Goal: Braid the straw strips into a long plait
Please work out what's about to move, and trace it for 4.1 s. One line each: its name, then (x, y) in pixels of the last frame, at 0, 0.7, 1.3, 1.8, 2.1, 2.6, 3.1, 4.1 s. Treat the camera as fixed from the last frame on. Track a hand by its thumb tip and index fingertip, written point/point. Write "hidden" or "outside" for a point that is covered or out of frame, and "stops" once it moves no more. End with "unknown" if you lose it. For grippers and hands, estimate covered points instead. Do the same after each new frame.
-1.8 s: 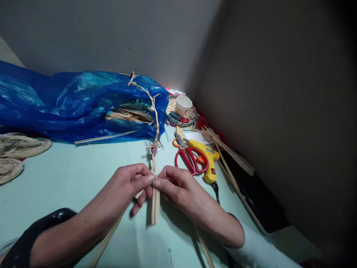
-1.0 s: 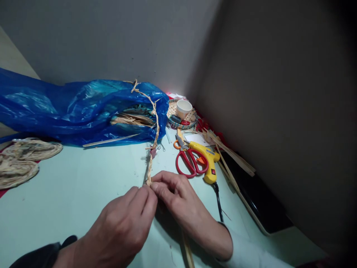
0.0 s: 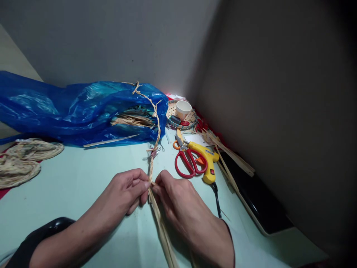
left hand: (158, 180)/(150, 191) (156, 181)/(149, 189) (156, 179)/(148, 173) (149, 182)/(146, 179) (146, 183)/(143, 195) (143, 216)/(157, 198) (162, 187)/(161, 188) (160, 185)/(154, 196)
right hand: (158, 188)/(157, 195) (146, 194)/(147, 196) (151, 182)/(148, 193) (144, 185)/(148, 191) (146, 187)/(152, 192) (145, 186)/(146, 191) (148, 187)/(147, 191) (154, 201)/(149, 208)

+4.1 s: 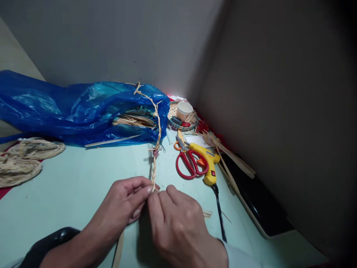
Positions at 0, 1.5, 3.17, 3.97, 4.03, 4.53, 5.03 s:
left hand: (161, 186)/(155, 197) (151, 190)/(146, 206) (163, 187)/(151, 201) (162, 187)/(155, 194) (162, 186)/(154, 192) (159, 187)/(152, 191) (162, 194)/(156, 197)
right hand: (155, 202)/(150, 209) (154, 188)/(151, 204) (159, 195)/(153, 185) (159, 192)/(156, 183) (160, 191)/(157, 184) (154, 195)/(158, 187) (160, 194)/(157, 199)

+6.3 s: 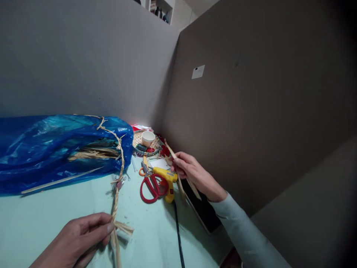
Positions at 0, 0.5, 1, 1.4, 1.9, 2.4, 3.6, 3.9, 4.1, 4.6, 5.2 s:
wide flat straw strip: (185, 173) (125, 224) (125, 220) (124, 220) (123, 220) (115, 232) hidden hidden hidden hidden hidden
left hand: (122, 223)/(112, 237) (120, 218)/(119, 224) (120, 221)/(121, 224) (120, 215)/(119, 224) (121, 218)/(115, 234) (117, 222)/(113, 234) (110, 222)/(107, 212) (109, 222)/(111, 211) (102, 224)/(106, 226) outside/(119, 248) (117, 224)/(120, 225)
right hand: (175, 157)/(172, 165) (127, 223)/(128, 239) (127, 225)/(133, 244) (127, 228)/(132, 242) (128, 223)/(125, 236) (92, 267)/(92, 256) (111, 230)/(114, 245) (108, 228)/(107, 251) (111, 223)/(104, 252) (107, 224)/(97, 248) (118, 227)/(101, 250)

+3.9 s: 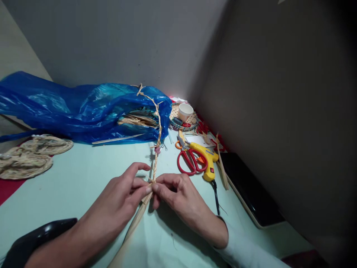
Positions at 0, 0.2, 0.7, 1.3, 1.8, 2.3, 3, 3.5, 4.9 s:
left hand: (154, 181)/(154, 172) (148, 181)/(150, 183) (148, 221)/(161, 204) (161, 186)/(162, 186) (161, 184)/(153, 195) (166, 195)/(155, 197) (159, 187)/(154, 191) (159, 191)/(154, 190) (156, 188)/(158, 190)
right hand: (152, 186)/(153, 204) (155, 182)/(151, 204) (153, 183)/(146, 199) (161, 188)/(149, 201) (162, 188)/(160, 200) (160, 197)/(155, 205) (166, 191)/(163, 178) (154, 189)/(155, 209) (155, 189)/(150, 212)

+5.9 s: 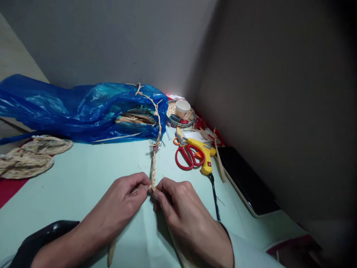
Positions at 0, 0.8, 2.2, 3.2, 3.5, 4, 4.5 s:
left hand: (154, 185)/(152, 196) (154, 192)/(150, 198) (146, 194)/(147, 210) (161, 190)/(154, 190) (159, 194)/(149, 203) (156, 191)/(150, 202) (156, 197)/(152, 198)
right hand: (156, 192)/(156, 205) (150, 221)/(142, 213) (154, 191)/(163, 207) (158, 195)/(151, 211) (163, 203)/(158, 211) (152, 223)/(145, 206) (149, 187)/(154, 208)

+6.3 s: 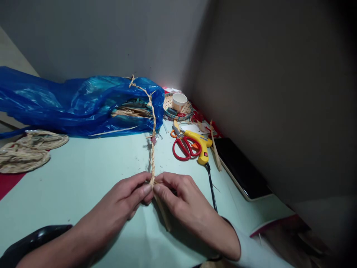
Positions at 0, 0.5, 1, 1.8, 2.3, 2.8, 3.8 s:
left hand: (158, 183)/(155, 195) (154, 184)/(149, 199) (156, 186)/(157, 188) (150, 188)/(147, 187) (147, 223)/(164, 209) (163, 180)/(159, 185) unknown
right hand: (155, 186)/(150, 203) (159, 190)/(155, 200) (146, 217)/(141, 211) (148, 185)/(150, 196) (148, 184)/(149, 193) (149, 189)/(150, 192) (208, 146)/(206, 148)

